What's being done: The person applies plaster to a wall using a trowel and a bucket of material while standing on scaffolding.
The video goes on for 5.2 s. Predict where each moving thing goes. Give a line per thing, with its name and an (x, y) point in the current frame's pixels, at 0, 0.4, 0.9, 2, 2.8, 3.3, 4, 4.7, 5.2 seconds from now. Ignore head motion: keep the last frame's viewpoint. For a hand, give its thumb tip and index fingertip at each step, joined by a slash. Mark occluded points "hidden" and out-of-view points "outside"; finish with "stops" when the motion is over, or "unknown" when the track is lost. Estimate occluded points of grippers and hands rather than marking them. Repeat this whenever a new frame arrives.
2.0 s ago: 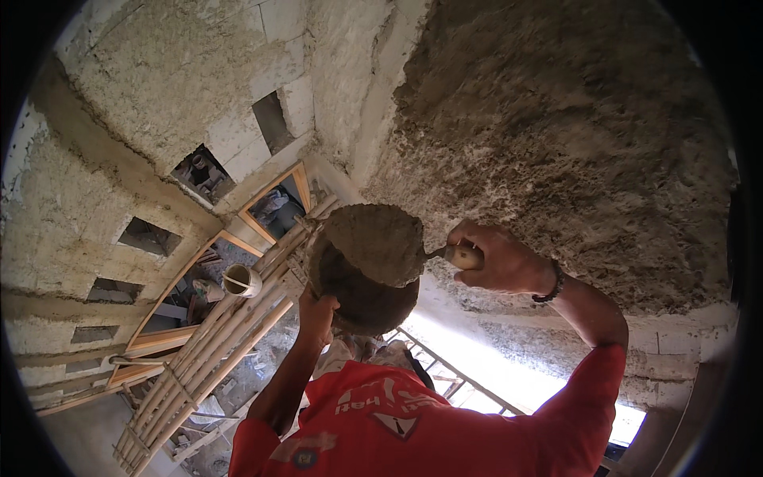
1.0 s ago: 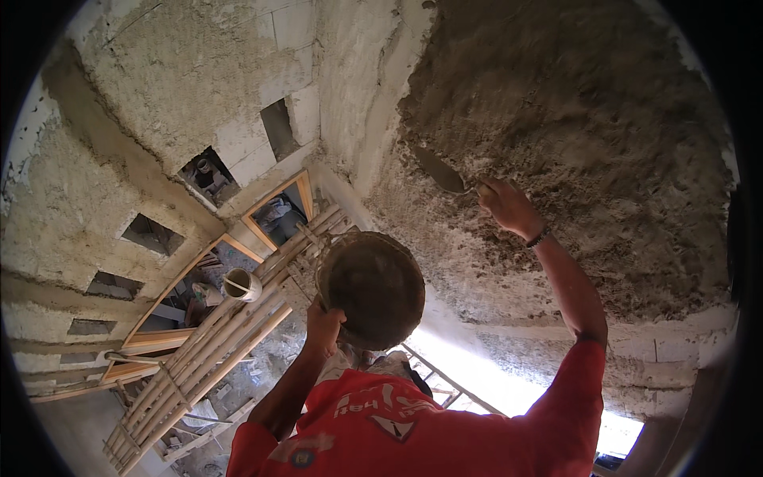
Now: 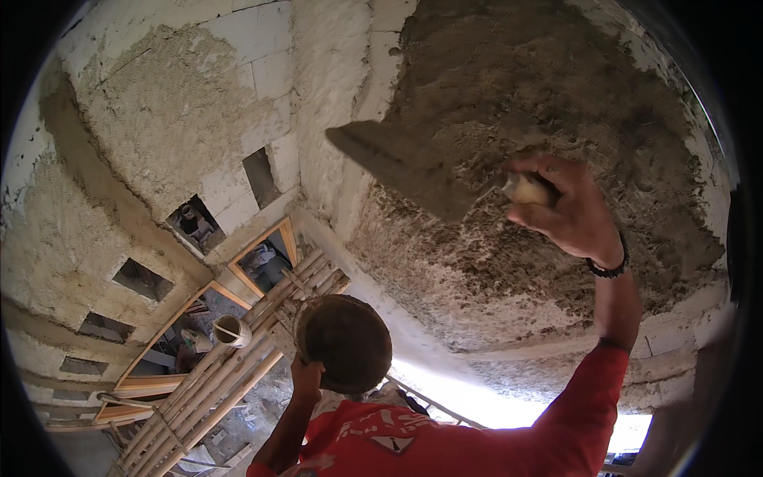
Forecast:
plaster-coated bucket: (343, 343) (350, 345) (368, 328) (355, 328) (365, 346) (412, 339) (407, 331) (366, 333) (373, 344)
wooden-handled trowel: (447, 185) (600, 118) (407, 302) (395, 290) (620, 120) (451, 316) (433, 343) (449, 190) (660, 100)
left hand: (321, 367)/(317, 349) (327, 369)/(324, 351) (343, 350)/(340, 329) (327, 344)/(324, 322) (342, 370)/(337, 349) (385, 360)/(384, 341) (379, 356)/(377, 333) (340, 360)/(334, 336) (348, 366)/(343, 344)
right hand: (510, 217)/(503, 165) (603, 126)/(600, 113) (428, 312)/(426, 304) (432, 309)/(425, 288) (625, 125)/(623, 112) (473, 324)/(471, 319) (457, 357)/(453, 343) (537, 244)/(519, 183) (664, 122)/(659, 111)

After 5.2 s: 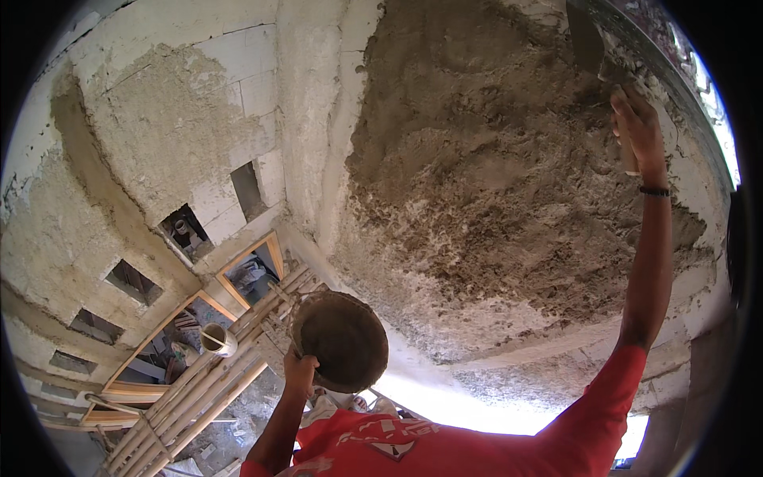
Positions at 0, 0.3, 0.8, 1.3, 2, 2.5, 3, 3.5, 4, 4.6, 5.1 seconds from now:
plaster-coated bucket: (340, 341) (355, 342) (360, 354) (341, 353) (342, 363) (360, 373) (383, 349) (370, 346) (344, 356) (333, 355) (368, 334)
wooden-handled trowel: (606, 78) (533, 199) (431, 94) (553, 83) (407, 204) (523, 227) (403, 352) (392, 356) (369, 320) (509, 208) (399, 326)
left hand: (314, 361)/(311, 341) (330, 361)/(328, 343) (336, 373)/(332, 355) (318, 371)/(314, 350) (321, 381)/(317, 363) (339, 392)/(334, 374) (359, 372)/(354, 348) (347, 368)/(342, 343) (317, 370)/(312, 348) (311, 375)/(305, 355) (341, 352)/(338, 328)
right hand: (611, 98)/(608, 91) (530, 208)/(529, 188) (437, 102)/(443, 94) (559, 93)/(558, 82) (503, 232)/(471, 187) (521, 238)/(513, 225) (425, 358)/(421, 353) (413, 370)/(409, 356) (415, 336)/(406, 311) (498, 211)/(503, 193) (415, 331)/(412, 327)

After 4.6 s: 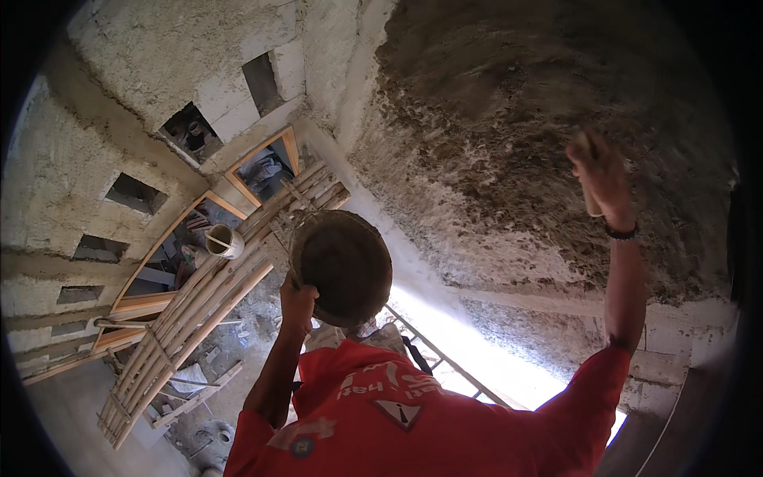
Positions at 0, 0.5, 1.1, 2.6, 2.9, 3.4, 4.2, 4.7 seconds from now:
plaster-coated bucket: (341, 268) (385, 251) (381, 247) (398, 243) (411, 252) (403, 243) (348, 256) (364, 289)
wooden-handled trowel: (578, 145) (421, 246) (398, 264) (432, 234) (424, 272) (414, 267) (449, 135) (704, 180)
left hand: (313, 291)/(310, 266) (350, 270)/(351, 239) (345, 269)/(347, 238) (360, 255)/(364, 227) (376, 257)/(381, 226) (363, 260)/(368, 229) (314, 276)/(315, 244) (332, 306)/(331, 280)
right hand: (566, 145)/(572, 126) (438, 256)/(436, 250) (424, 287)/(419, 270) (451, 252)/(451, 245) (442, 284)/(443, 279) (433, 293)/(433, 282) (573, 245)/(556, 146) (708, 182)/(705, 161)

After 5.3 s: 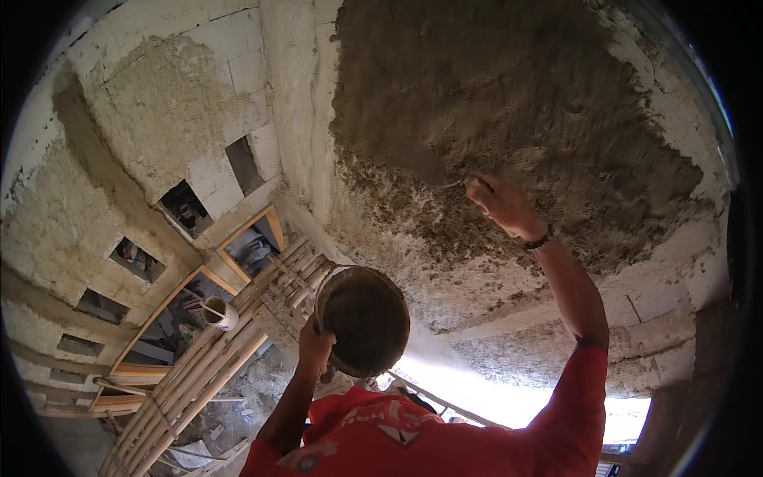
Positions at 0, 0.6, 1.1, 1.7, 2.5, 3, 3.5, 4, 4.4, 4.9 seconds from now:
plaster-coated bucket: (362, 321) (339, 326) (335, 330) (349, 351) (386, 320) (382, 314) (385, 309) (380, 303) (369, 297) (315, 315)
wooden-handled trowel: (444, 176) (527, 87) (530, 89) (552, 167) (395, 324) (397, 335) (414, 322) (395, 324) (395, 306) (366, 271)
left hand: (333, 338)/(330, 314) (312, 341)/(311, 321) (308, 349)/(306, 330) (324, 373)/(318, 352) (354, 335)/(353, 309) (352, 327)/(350, 302) (362, 320)/(355, 292) (347, 320)/(345, 290) (339, 316)/(338, 290) (292, 336)/(286, 313)
right hand: (467, 189)/(467, 185) (543, 90)/(538, 94) (562, 127)/(564, 102) (535, 182)/(535, 168) (417, 341)/(407, 333) (426, 341)/(423, 336) (432, 328)/(430, 325) (414, 340)/(416, 331) (417, 321)/(419, 314) (418, 284)/(412, 267)

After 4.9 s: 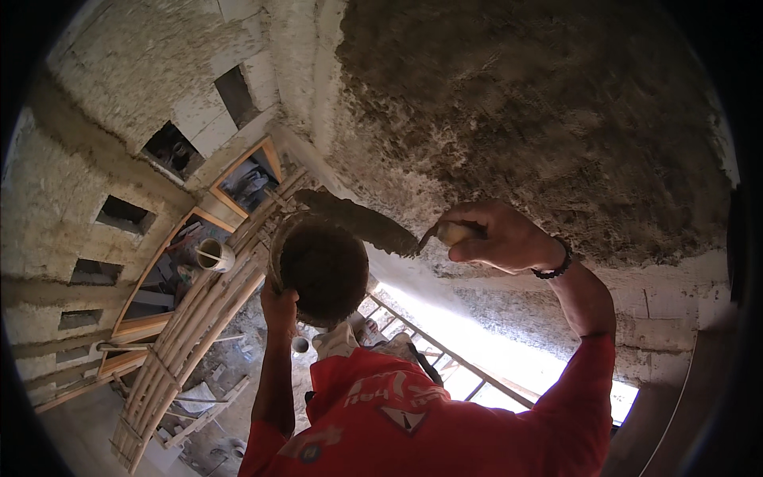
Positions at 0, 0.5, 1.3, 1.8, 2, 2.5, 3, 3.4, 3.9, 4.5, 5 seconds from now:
plaster-coated bucket: (320, 268) (332, 271) (403, 251) (381, 252) (353, 267) (362, 265) (409, 256) (412, 252) (385, 244) (347, 262) (345, 277)
wooden-handled trowel: (387, 233) (539, 166) (407, 277) (422, 248) (421, 254) (582, 172) (440, 256) (416, 277) (428, 228) (621, 137) (491, 165)
left hand: (294, 294)/(287, 267) (305, 293)/(299, 267) (368, 267)/(363, 231) (341, 272)/(341, 239) (322, 281)/(320, 249) (330, 284)/(328, 253) (378, 269)/(371, 236) (375, 264)/(369, 229) (339, 267)/(339, 236) (306, 287)/(301, 260) (307, 301)/(302, 275)
right hand: (451, 256)/(443, 231) (545, 185)/(543, 172) (421, 293)/(420, 286) (458, 280)/(457, 256) (483, 286)/(475, 255) (583, 200)/(584, 179) (456, 271)/(454, 267) (429, 293)/(425, 280) (464, 262)/(465, 237) (618, 148)/(615, 132) (505, 179)/(509, 159)

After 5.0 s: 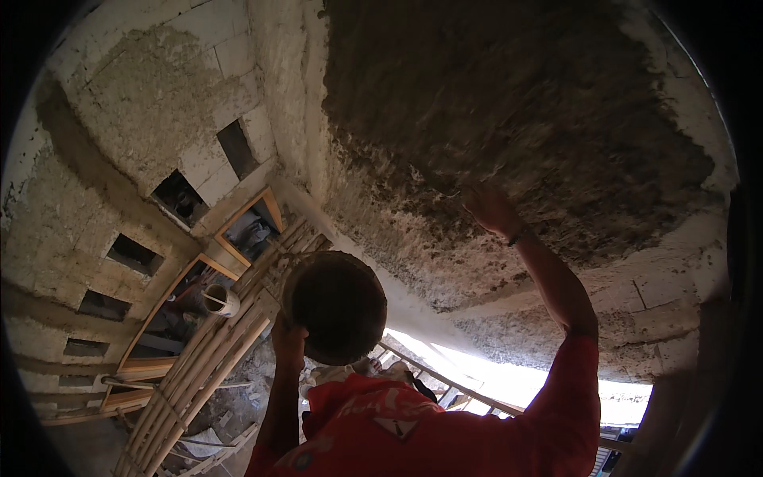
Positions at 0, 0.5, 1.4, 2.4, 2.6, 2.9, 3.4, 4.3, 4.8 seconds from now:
plaster-coated bucket: (334, 308) (319, 311) (348, 337) (392, 294) (402, 290) (403, 290) (422, 296) (382, 282) (359, 311)
wooden-handled trowel: (453, 191) (538, 123) (629, 65) (413, 305) (402, 306) (438, 269) (422, 321) (425, 276) (622, 172)
left hand: (301, 330)/(296, 308) (293, 333)/(286, 312) (320, 361)/(315, 341) (356, 308)/(352, 277) (368, 302)/(363, 272) (373, 301)/(369, 272) (397, 305)/(388, 277) (347, 306)/(345, 280) (331, 338)/(323, 315)
right hand: (467, 201)/(469, 183) (559, 139)/(560, 123) (623, 70)/(616, 59) (446, 318)/(433, 305) (430, 317)/(424, 310) (462, 290)/(460, 282) (429, 333)/(429, 326) (474, 313)/(472, 279) (620, 186)/(618, 182)

